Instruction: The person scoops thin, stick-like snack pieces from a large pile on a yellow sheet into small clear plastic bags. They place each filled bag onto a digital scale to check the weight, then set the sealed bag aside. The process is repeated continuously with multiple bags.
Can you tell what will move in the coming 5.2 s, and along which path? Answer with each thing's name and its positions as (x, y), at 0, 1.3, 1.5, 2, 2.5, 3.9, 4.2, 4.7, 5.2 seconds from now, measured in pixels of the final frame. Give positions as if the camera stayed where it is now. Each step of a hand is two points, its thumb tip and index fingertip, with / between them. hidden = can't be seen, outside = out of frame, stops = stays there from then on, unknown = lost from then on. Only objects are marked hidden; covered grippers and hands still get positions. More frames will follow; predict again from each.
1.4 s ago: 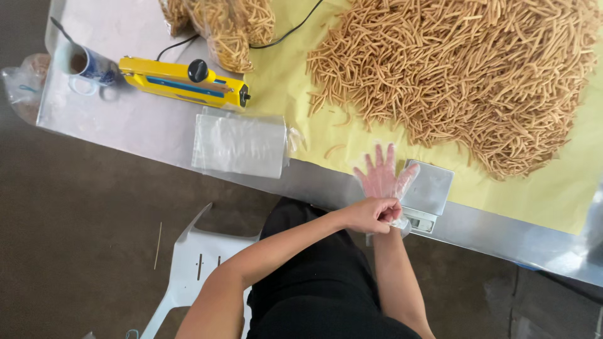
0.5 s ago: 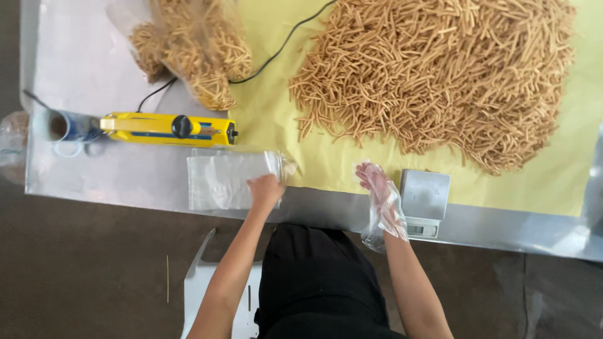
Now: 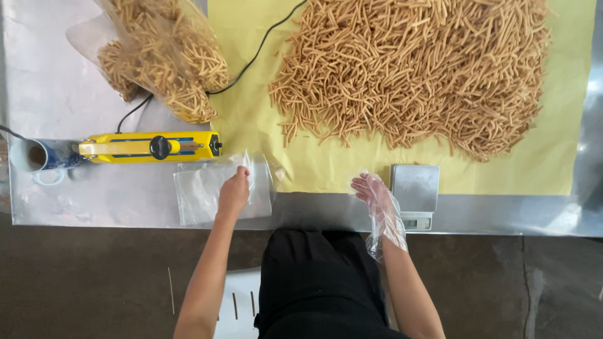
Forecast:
small clear plastic snack bag: (236, 177) (320, 111) (323, 106) (320, 117) (369, 121) (389, 102) (391, 102) (379, 117) (389, 128)
handful of snack sticks: hidden (378, 109) (385, 102) (399, 103) (409, 112) hidden hidden hidden hidden
handful of snack sticks: hidden hidden hidden hidden hidden (413, 110) (438, 94) (426, 102) hidden
left hand: (247, 178)/(245, 175) (341, 125)/(339, 99) (343, 123)/(342, 93) (349, 127)/(349, 101) (387, 137)/(375, 96) (385, 127)/(378, 84) (387, 127)/(378, 83) (389, 135)/(377, 94) (387, 142)/(377, 97)
right hand: (373, 177)/(362, 175) (402, 105)/(389, 97) (410, 95)/(395, 85) (441, 101)/(417, 87) (422, 107)/(424, 87) (429, 106)/(414, 97) (461, 92)/(441, 79) (470, 90)/(453, 77) (466, 133)/(451, 90)

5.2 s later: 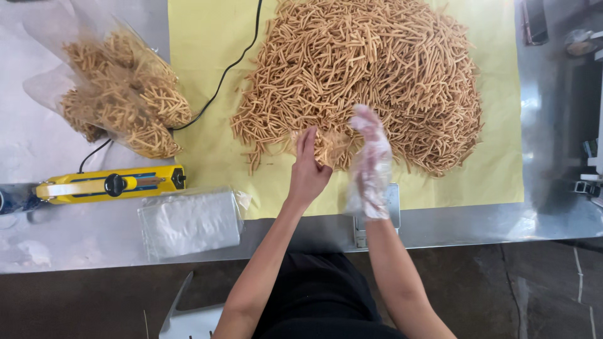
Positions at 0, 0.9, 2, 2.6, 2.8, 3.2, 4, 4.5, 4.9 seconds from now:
small clear plastic snack bag: (326, 151) (300, 142) (306, 148) (301, 176) (295, 179) (361, 178) (392, 181) (390, 190) (394, 183)
left hand: (327, 163)/(312, 124) (296, 169)/(305, 140) (302, 168)/(296, 134) (295, 195)/(292, 162) (298, 191)/(292, 160) (349, 195)/(358, 158) (397, 206)/(418, 173) (390, 214)/(406, 190) (372, 194)/(380, 180)
right hand: (372, 152)/(362, 116) (350, 130)/(338, 134) (347, 111)/(346, 96) (366, 184)/(368, 176) (365, 204)/(365, 198) (370, 225)/(364, 220) (361, 241)/(361, 234) (352, 249)/(354, 235) (390, 254)/(385, 247)

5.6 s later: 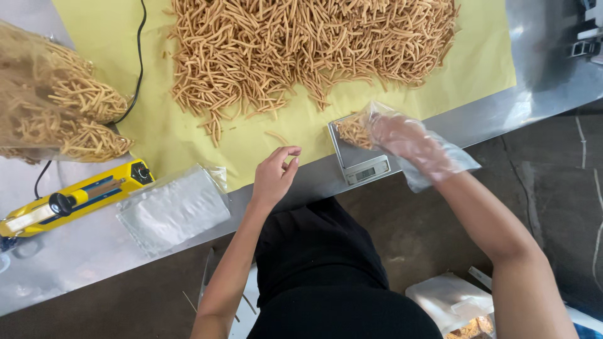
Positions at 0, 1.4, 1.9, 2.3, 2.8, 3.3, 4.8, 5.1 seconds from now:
small clear plastic snack bag: (359, 131) (359, 131) (359, 131) (359, 131) (359, 131) (359, 131) (358, 142) (278, 125)
left hand: (299, 159)/(300, 148) (317, 162)/(319, 153) (307, 166)/(307, 159) (307, 154)/(306, 147) (319, 158)/(319, 150) (312, 155)/(312, 148) (361, 137)/(363, 137) (270, 136)/(296, 112)
right hand: (380, 132)/(377, 117) (452, 69)/(420, 69) (438, 75)/(442, 72) (417, 143)/(407, 133) (374, 141)/(375, 135) (391, 138)/(386, 132) (454, 149)/(450, 158) (393, 121)/(397, 124)

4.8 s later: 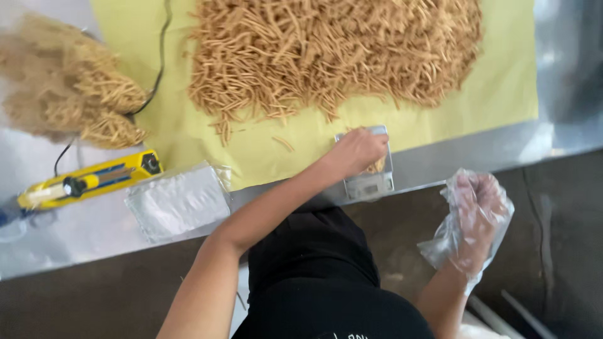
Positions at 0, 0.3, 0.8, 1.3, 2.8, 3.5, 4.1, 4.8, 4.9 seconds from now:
small clear plastic snack bag: (367, 155) (291, 131) (76, 2) (71, 9) hidden (76, 3) stops
small clear plastic snack bag: hidden hidden hidden hidden (162, 180) (202, 150) (270, 68) (300, 73) (297, 72)
left hand: (371, 151)/(372, 152) (280, 142)/(308, 122) outside (25, 6)/outside (149, 181)/(148, 182) (215, 123)/(215, 119) (290, 104)/(290, 69) (320, 95)/(322, 63) (320, 94)/(322, 62)
right hand: (462, 176)/(457, 185) (404, 140)/(407, 144) (324, 134)/(330, 131) (309, 135)/(316, 130) (277, 157)/(277, 147) (431, 81)/(419, 78) (428, 65)/(426, 51) (425, 42)/(438, 23) (425, 37)/(435, 19)

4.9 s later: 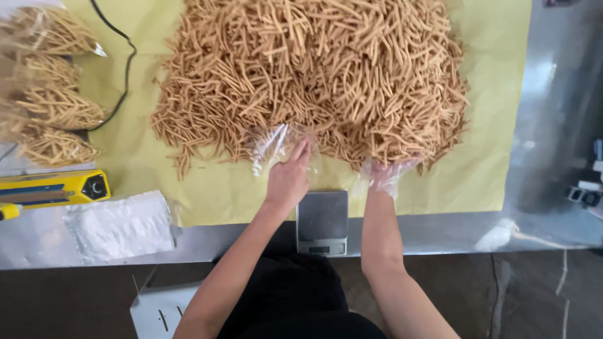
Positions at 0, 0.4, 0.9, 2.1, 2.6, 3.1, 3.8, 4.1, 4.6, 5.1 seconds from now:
small clear plastic snack bag: (281, 148) (280, 146) (285, 140) (286, 151) (286, 151) (272, 154) (195, 205) (199, 199) (176, 219) (191, 218)
handful of snack sticks: (398, 146) (397, 154) (347, 148) hidden hidden hidden hidden hidden hidden hidden
handful of snack sticks: hidden hidden hidden (369, 140) (339, 127) (307, 161) hidden hidden hidden hidden
left hand: (299, 173)/(307, 143) (303, 164)/(307, 138) (311, 170)/(308, 133) (275, 156)/(274, 128) (281, 176)/(274, 135) (282, 170)/(273, 134) (206, 220)/(188, 188) (190, 203)/(196, 186) (178, 224)/(175, 203) (193, 224)/(183, 199)
right hand: (408, 144)/(423, 123) (426, 165)/(425, 137) (386, 162)/(384, 127) (385, 143)/(368, 138) (365, 128)/(351, 113) (347, 157)/(338, 137) (293, 167)/(292, 148) (287, 188)/(287, 172) (279, 209)/(281, 201) (289, 212)/(290, 203)

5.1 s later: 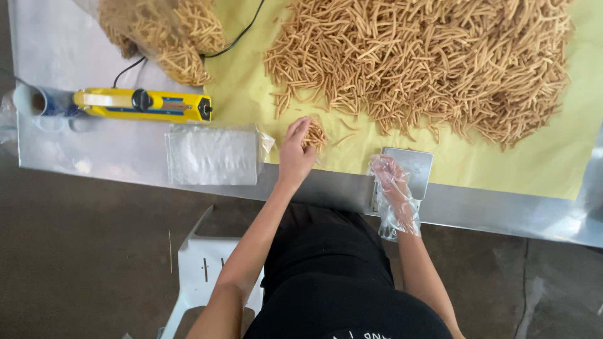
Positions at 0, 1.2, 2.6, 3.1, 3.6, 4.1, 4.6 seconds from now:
small clear plastic snack bag: (312, 136) (429, 163) (398, 161) (441, 174) (439, 163) (450, 169) (450, 169)
left hand: (310, 144)/(311, 114) (433, 182)/(449, 168) (403, 170)/(424, 155) (438, 180)/(466, 165) (441, 180)/(454, 168) (456, 172)/(453, 165) (355, 150)/(359, 132)
right hand: (377, 165)/(376, 159) (367, 210)/(373, 198) (341, 204)/(343, 196) (344, 207)/(348, 194) (348, 206)/(354, 195) (411, 232)/(413, 228) (531, 206)/(533, 200)

